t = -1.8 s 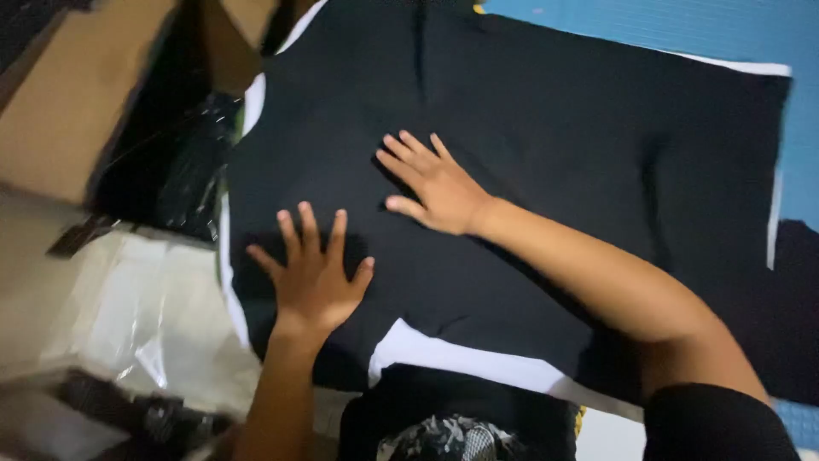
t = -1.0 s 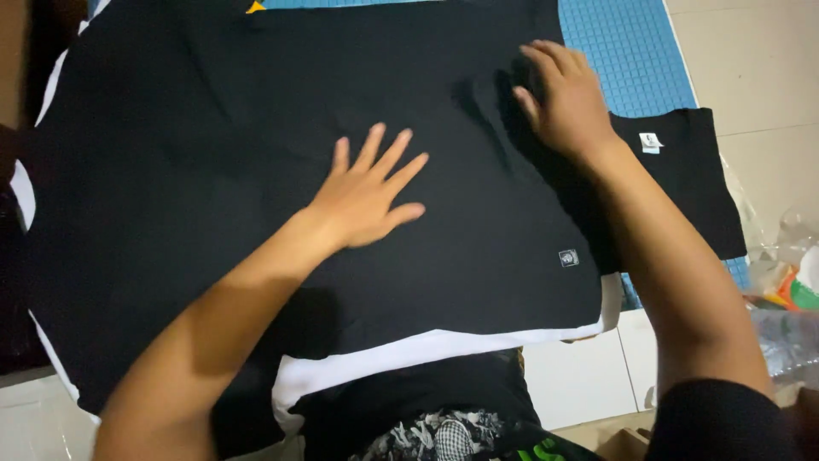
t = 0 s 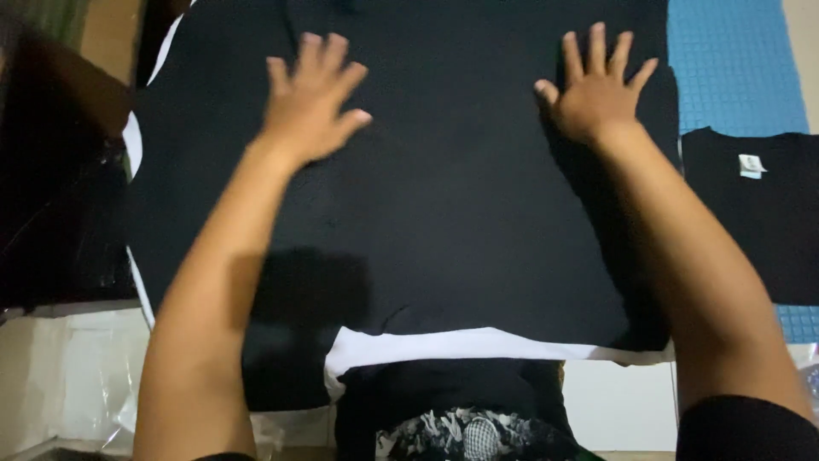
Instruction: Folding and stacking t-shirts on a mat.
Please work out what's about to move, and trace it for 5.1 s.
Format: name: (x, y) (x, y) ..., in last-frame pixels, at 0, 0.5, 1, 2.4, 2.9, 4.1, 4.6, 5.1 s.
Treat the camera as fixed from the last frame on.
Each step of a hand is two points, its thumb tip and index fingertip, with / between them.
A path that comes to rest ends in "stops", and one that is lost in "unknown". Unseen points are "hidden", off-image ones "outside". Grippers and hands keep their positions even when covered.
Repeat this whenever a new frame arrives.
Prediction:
black t-shirt: (409, 199) (409, 199) (407, 221) (420, 199) (439, 201) (408, 215) (426, 235) (416, 211)
left hand: (363, 118)/(362, 69) (252, 70)/(234, 45) (221, 184)/(226, 159) (406, 106)/(403, 75) (372, 126)/(366, 119) (189, 170)/(176, 130) (155, 161)/(167, 151) (154, 173)/(180, 160)
right hand: (538, 78)/(570, 33) (352, 95)/(350, 40) (302, 185)/(310, 173) (548, 88)/(585, 66) (649, 114)/(664, 101) (339, 164)/(380, 144) (237, 157)/(247, 139) (357, 284)/(344, 243)

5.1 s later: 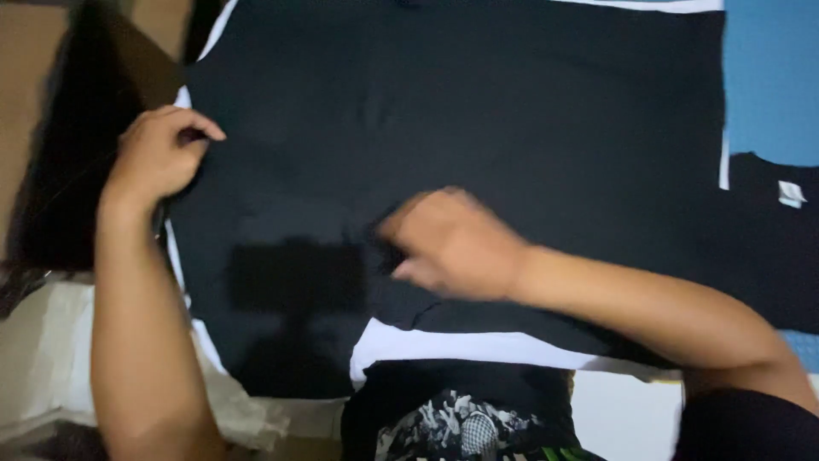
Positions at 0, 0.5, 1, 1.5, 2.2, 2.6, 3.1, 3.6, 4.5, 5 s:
black t-shirt: (448, 205) (457, 217) (465, 230) (468, 223) (496, 204) (512, 179) (502, 194) (479, 187) (459, 201) (469, 179)
left hand: (197, 146)/(222, 135) (404, 225)/(400, 184) (408, 226)/(398, 224) (452, 246)/(462, 228) (437, 211)/(457, 191) (432, 138)/(456, 114) (445, 219)/(472, 199) (372, 237)/(348, 220) (227, 129)/(212, 139) (259, 131)/(232, 103)
right hand: (393, 272)/(384, 231) (648, 219)/(692, 182) (434, 300)/(424, 236) (568, 308)/(584, 312) (676, 231)/(665, 192) (764, 124)/(732, 93) (724, 239)/(706, 192) (596, 226)/(600, 154) (348, 168)/(362, 144) (445, 155)/(493, 151)

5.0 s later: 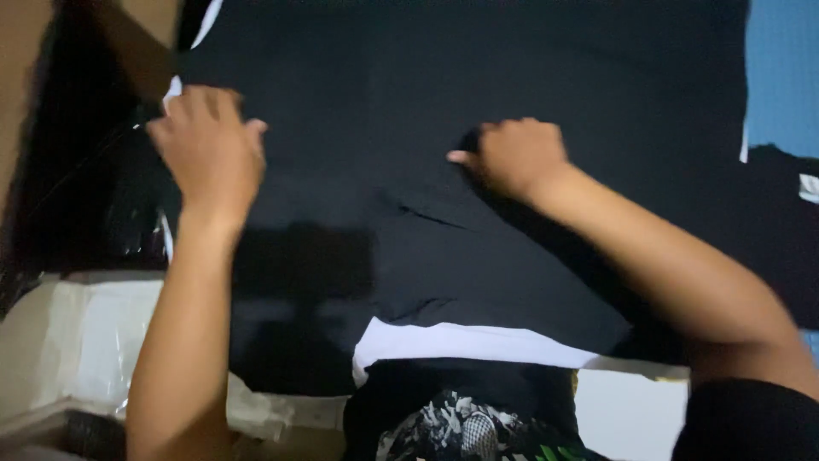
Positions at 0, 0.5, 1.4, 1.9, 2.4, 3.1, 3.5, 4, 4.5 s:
black t-shirt: (473, 179) (490, 160) (474, 160) (479, 179) (489, 186) (549, 187) (549, 187) (577, 182) (594, 194)
left hand: (259, 130)/(232, 101) (385, 201)/(392, 145) (339, 222)/(332, 207) (272, 310)/(277, 261) (252, 189)/(235, 170) (385, 236)/(382, 180) (514, 258)/(519, 196) (752, 166)/(753, 152) (572, 254)/(596, 181)
right hand: (449, 155)/(497, 151) (663, 119)/(693, 134) (595, 127)/(628, 104) (363, 258)/(359, 251) (361, 190)/(357, 138) (443, 237)/(445, 167) (666, 247)/(711, 198) (777, 202)/(790, 177) (752, 193)/(740, 178)

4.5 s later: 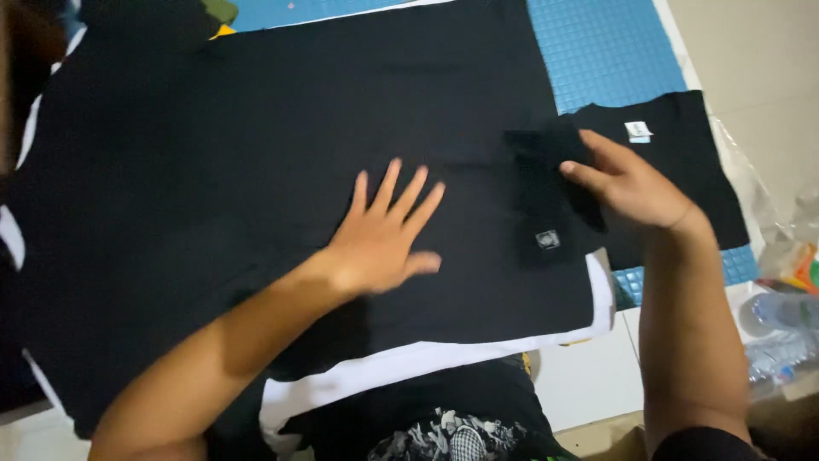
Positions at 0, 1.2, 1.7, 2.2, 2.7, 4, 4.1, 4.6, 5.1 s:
black t-shirt: (467, 192) (371, 206) (360, 209) (365, 217) (369, 222) (405, 153) (357, 168) (282, 202) (263, 215)
left hand: (440, 260)/(441, 187) (311, 243)/(284, 197) (319, 282)/(297, 207) (353, 247)/(340, 194) (344, 260)/(314, 202) (292, 215)/(298, 187) (227, 177)/(255, 176) (233, 207)/(207, 169) (185, 258)/(142, 195)
right hand: (563, 164)/(554, 152) (405, 173)/(396, 145) (400, 177)/(391, 145) (364, 230)/(358, 181) (410, 207)/(452, 187) (456, 111)/(426, 59) (390, 128)/(368, 50) (297, 161)/(263, 115) (313, 169)/(365, 177)

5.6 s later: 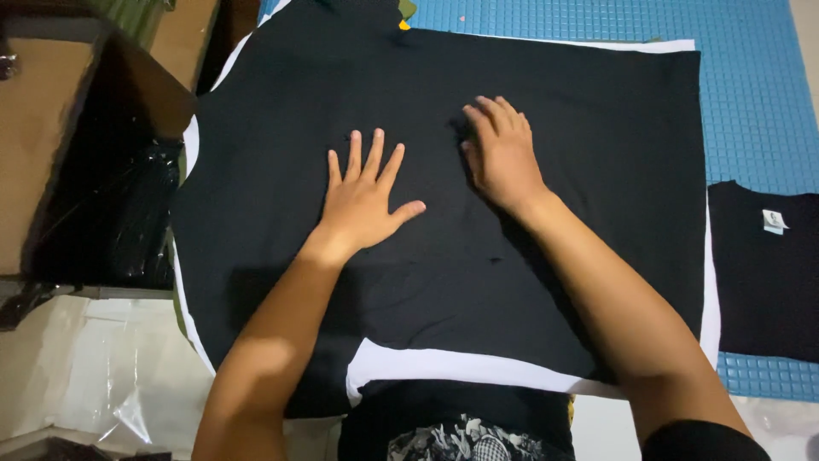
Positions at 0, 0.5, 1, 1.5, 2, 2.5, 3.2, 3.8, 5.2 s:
black t-shirt: (416, 192) (419, 193) (465, 140) (459, 198) (457, 201) (464, 199) (467, 199) (495, 198) (811, 282)
black t-shirt: (435, 205) (435, 205) (435, 205) (435, 205) (435, 205) (435, 205) (435, 205) (435, 205) (512, 198)
left hand: (424, 207)/(400, 148) (426, 232)/(405, 174) (447, 184)/(442, 142) (416, 163)/(391, 134) (415, 125)/(405, 108) (412, 126)/(406, 109) (418, 123)/(391, 109) (452, 179)/(437, 160) (493, 383)/(498, 335)
right hand: (467, 148)/(467, 110) (469, 175)/(522, 149) (524, 157)/(528, 129) (475, 281)/(482, 251) (512, 155)/(529, 141) (535, 147)/(547, 144) (529, 144)/(564, 152) (546, 186)/(559, 161) (761, 250)/(800, 219)

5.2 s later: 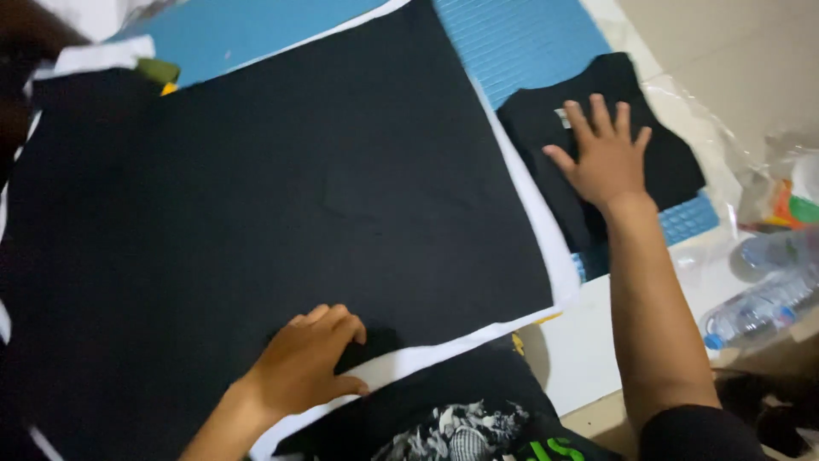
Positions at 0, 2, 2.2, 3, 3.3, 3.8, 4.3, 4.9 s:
black t-shirt: (601, 154) hidden hidden (583, 153) stops
black t-shirt: (282, 224) (256, 192) (250, 176) (231, 184) (225, 194) (257, 243) (256, 248) (241, 248)
left hand: (368, 393)/(359, 344) outside outside outside outside outside outside (197, 377)/(155, 352)

